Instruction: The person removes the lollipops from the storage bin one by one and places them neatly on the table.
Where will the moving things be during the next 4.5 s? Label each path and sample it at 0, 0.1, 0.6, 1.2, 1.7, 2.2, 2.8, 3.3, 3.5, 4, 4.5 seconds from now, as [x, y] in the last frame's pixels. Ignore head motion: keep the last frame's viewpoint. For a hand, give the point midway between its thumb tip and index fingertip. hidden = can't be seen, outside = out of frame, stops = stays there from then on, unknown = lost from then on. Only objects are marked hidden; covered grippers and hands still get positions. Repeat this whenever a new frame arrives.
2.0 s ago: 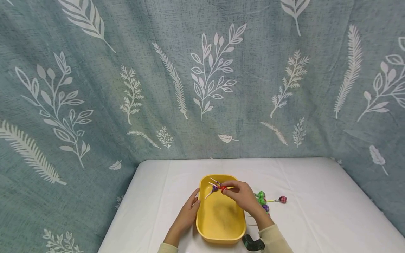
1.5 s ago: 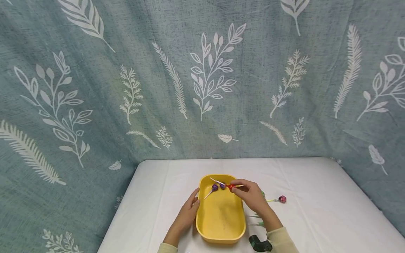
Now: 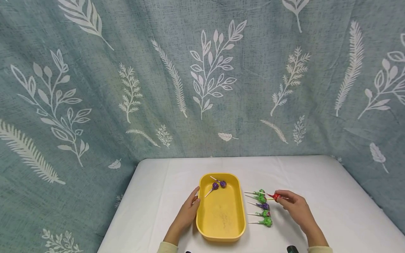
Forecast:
red lollipop: [276, 197] [278, 198] [286, 203] stops
right hand: [278, 192] [280, 193] [288, 197] [290, 198] [291, 199] [287, 192] [268, 185] [256, 181] [252, 180] [242, 177] [231, 177]

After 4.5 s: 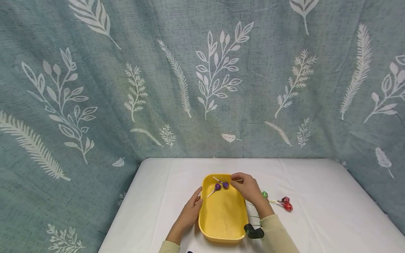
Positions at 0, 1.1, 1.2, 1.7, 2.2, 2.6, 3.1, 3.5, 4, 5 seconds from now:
purple lollipop: [225, 185] [223, 184] [223, 184] [222, 186] [221, 185] [222, 182] [226, 184] [233, 186] [247, 191] [277, 198]
right hand: [235, 178] [227, 182] [227, 183] [226, 188] [225, 185] [225, 182] [229, 181] [236, 183] [249, 187] [277, 195]

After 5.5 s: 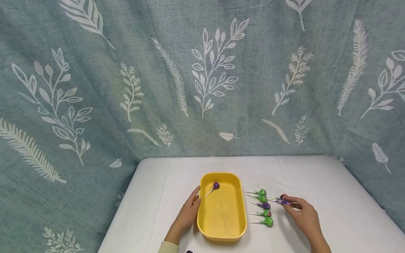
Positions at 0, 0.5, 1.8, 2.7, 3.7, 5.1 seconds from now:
purple lollipop: [284, 202] [288, 209] [291, 213] stops
right hand: [286, 199] [290, 205] [291, 202] [259, 184] [231, 176] [219, 185]

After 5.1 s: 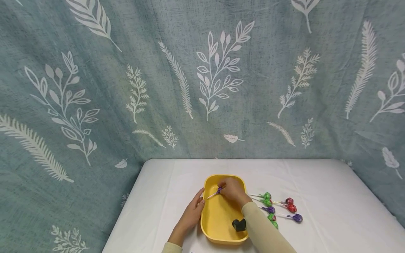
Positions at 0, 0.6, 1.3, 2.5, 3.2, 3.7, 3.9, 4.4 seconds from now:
purple lollipop: [220, 190] [221, 188] [223, 184] [253, 192] [273, 205] [288, 214] [292, 217] [296, 220]
right hand: [223, 187] [223, 186] [227, 181] [255, 188] [275, 200] [290, 210] [294, 212] [299, 215]

